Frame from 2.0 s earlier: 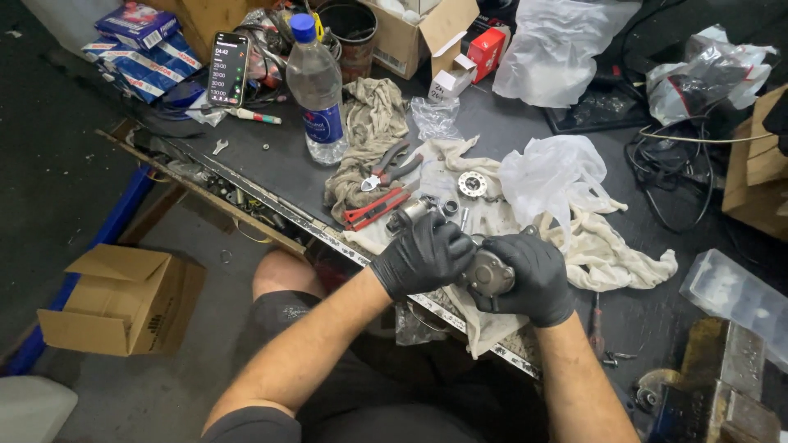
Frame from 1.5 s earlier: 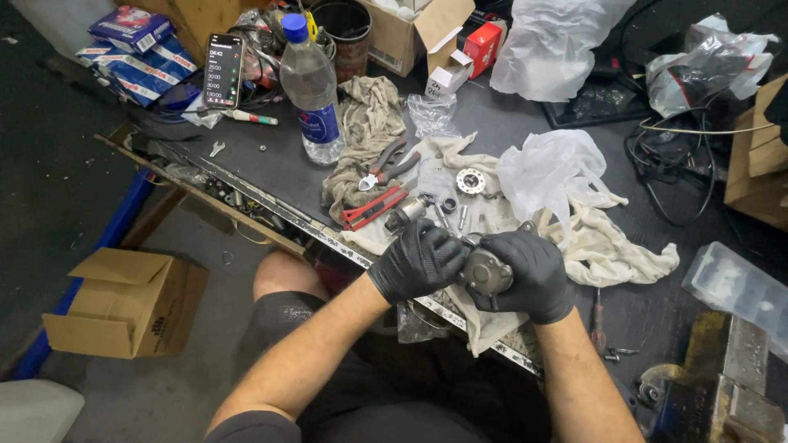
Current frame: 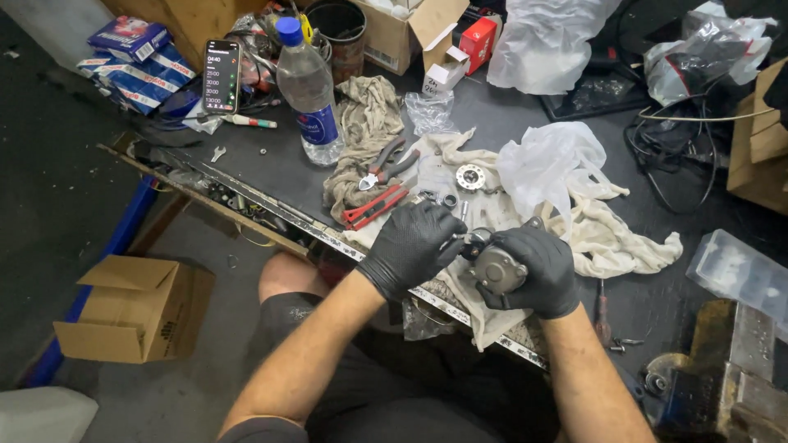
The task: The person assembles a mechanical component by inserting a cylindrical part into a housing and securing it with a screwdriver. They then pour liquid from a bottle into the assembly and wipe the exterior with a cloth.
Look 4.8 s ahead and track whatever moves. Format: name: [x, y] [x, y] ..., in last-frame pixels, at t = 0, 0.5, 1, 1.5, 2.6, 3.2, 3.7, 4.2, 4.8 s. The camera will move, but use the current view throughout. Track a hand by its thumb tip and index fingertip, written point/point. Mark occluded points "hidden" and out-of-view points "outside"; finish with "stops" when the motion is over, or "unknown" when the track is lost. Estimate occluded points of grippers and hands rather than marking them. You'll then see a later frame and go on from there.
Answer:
left hand: [463, 241]/[459, 231] [474, 261]/[463, 257] [478, 259]/[470, 255] [476, 250]/[478, 253] [476, 258]/[461, 271] [473, 250]/[468, 246] [476, 234]/[472, 235] [488, 233]/[476, 227] [490, 239]/[480, 222]
right hand: [472, 290]/[491, 240] [474, 290]/[494, 244] [476, 285]/[494, 247] [475, 283]/[494, 244] [470, 294]/[488, 246] [469, 290]/[488, 244] [467, 291]/[484, 242] [471, 278]/[501, 234] [512, 247]/[528, 250]

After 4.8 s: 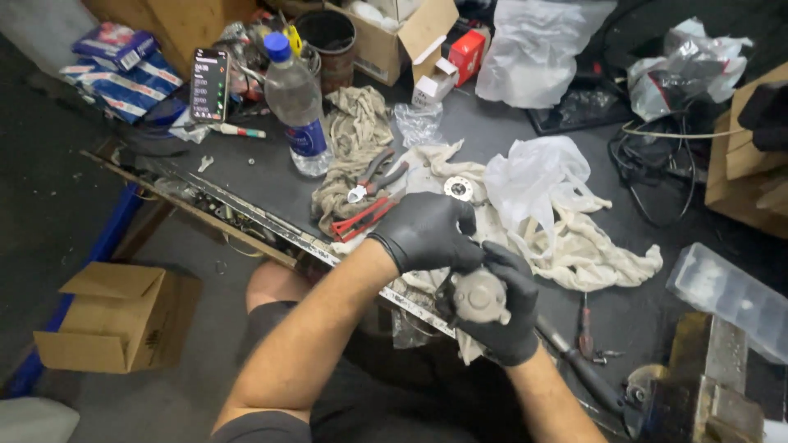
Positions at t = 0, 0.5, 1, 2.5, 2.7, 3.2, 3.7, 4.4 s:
grey metal starter motor: [478, 293] [518, 282] [513, 278] [497, 289] [497, 289] [500, 292] [499, 297] [494, 292]
left hand: [478, 254]/[468, 235] [512, 248]/[505, 229] [498, 249]/[497, 216] [417, 262]/[416, 268] [415, 265]/[417, 273] [419, 281]/[415, 274] [484, 264]/[482, 267] [424, 262]/[423, 263]
right hand: [498, 265]/[514, 266] [513, 249]/[528, 255] [515, 255]/[531, 258] [489, 261]/[517, 256] [487, 262]/[515, 257] [494, 267]/[524, 259] [497, 272]/[529, 264] [487, 269]/[522, 260]

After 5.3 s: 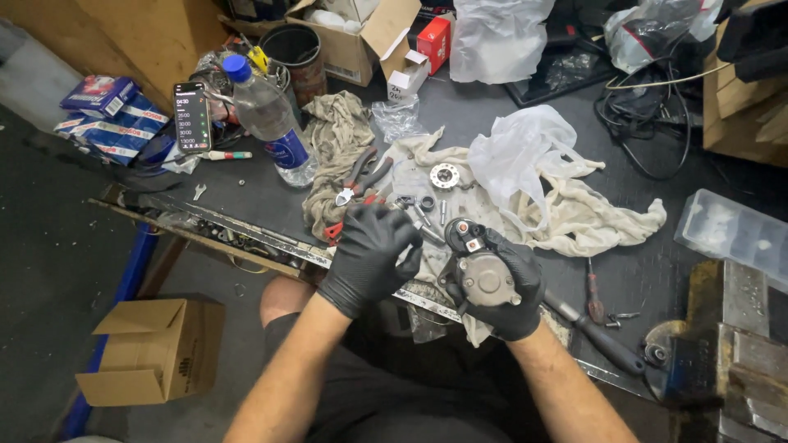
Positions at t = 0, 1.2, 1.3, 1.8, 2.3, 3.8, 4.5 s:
left hand: [415, 250]/[412, 245] [466, 247]/[464, 248] [466, 243]/[463, 246] [461, 250]/[457, 252] [460, 243]/[464, 247] [458, 252]/[458, 254] [404, 235]/[397, 229]
right hand: [471, 258]/[510, 237] [471, 264]/[514, 241] [468, 264]/[511, 240] [464, 268]/[508, 241] [462, 268]/[507, 240] [449, 278]/[497, 243] [444, 278]/[491, 240]

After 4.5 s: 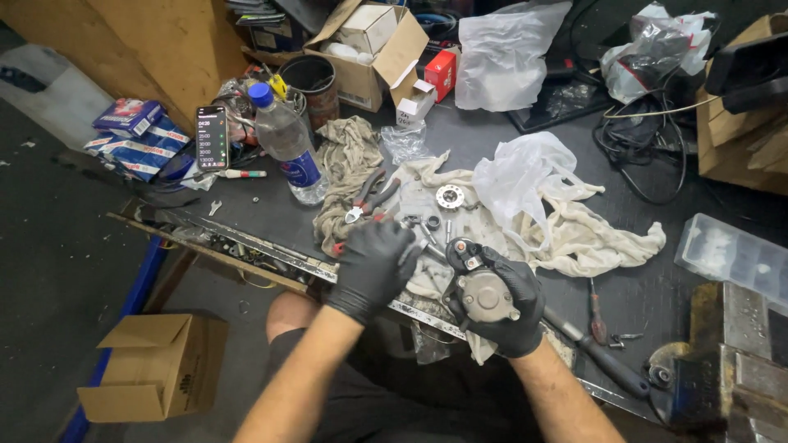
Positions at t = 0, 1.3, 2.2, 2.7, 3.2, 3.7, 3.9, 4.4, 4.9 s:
ratchet wrench with dark handle: [416, 249] hidden [395, 239] [415, 244] [435, 260] [467, 252] [478, 249] hidden hidden
left hand: [416, 251]/[409, 245] [468, 265]/[463, 238] [402, 246]/[398, 231] [424, 233]/[430, 244] [446, 265]/[441, 265] [486, 256]/[465, 255] [502, 254]/[479, 242] [458, 241]/[458, 254] [450, 248]/[452, 262]
right hand: [455, 291]/[501, 256] [451, 295]/[495, 258] [462, 288]/[511, 253] [455, 289]/[501, 250] [455, 290]/[489, 252] [462, 292]/[506, 256] [462, 291]/[506, 258] [460, 290]/[500, 263] [457, 296]/[492, 273]

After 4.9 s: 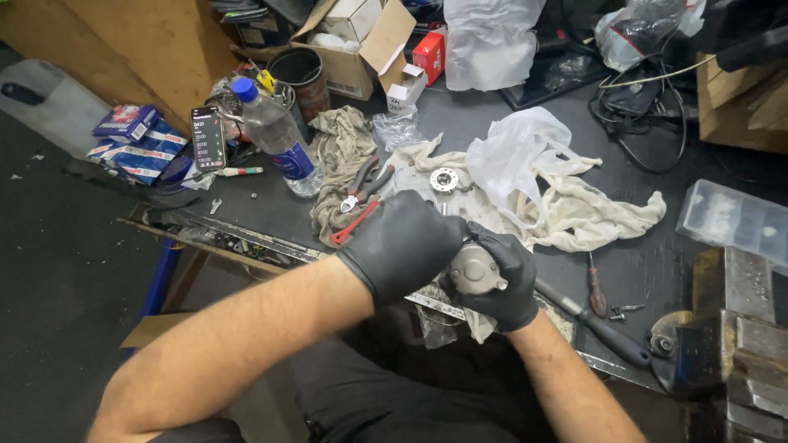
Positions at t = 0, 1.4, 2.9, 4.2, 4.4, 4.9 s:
grey metal starter motor: [473, 267] [458, 274] stops
ratchet wrench with dark handle: hidden [483, 173] [431, 243] [418, 168] [460, 168] [434, 237]
left hand: [433, 230]/[436, 243] [458, 214]/[457, 212] [444, 257]/[416, 259] [429, 205]/[430, 220] [445, 188]/[452, 200] [430, 249]/[404, 259]
right hand: [444, 277]/[479, 252] [431, 275]/[467, 244] [430, 288]/[453, 255] [429, 291]/[453, 242] stops

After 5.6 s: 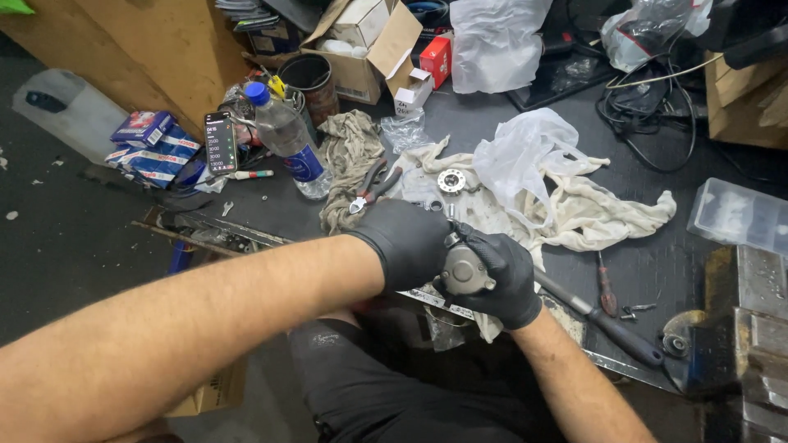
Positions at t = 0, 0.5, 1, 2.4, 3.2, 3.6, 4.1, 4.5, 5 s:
grey metal starter motor: [464, 267] [466, 269] [476, 269] [480, 274] stops
ratchet wrench with dark handle: [448, 239] [439, 237] [448, 242] hidden hidden hidden hidden hidden [401, 217]
left hand: [444, 250]/[423, 249] [467, 242]/[440, 262] [475, 245]/[447, 248] [462, 261]/[439, 271] [470, 255]/[443, 244] [468, 255]/[445, 246] [475, 239]/[436, 255] [470, 260]/[447, 247] [408, 225]/[389, 229]
right hand: [440, 291]/[461, 242] [443, 290]/[466, 240] [448, 280]/[468, 253] [443, 292]/[468, 240] [452, 301]/[470, 234] [444, 290]/[470, 234] [443, 250]/[471, 223] [446, 292]/[471, 233] [445, 299]/[475, 241]

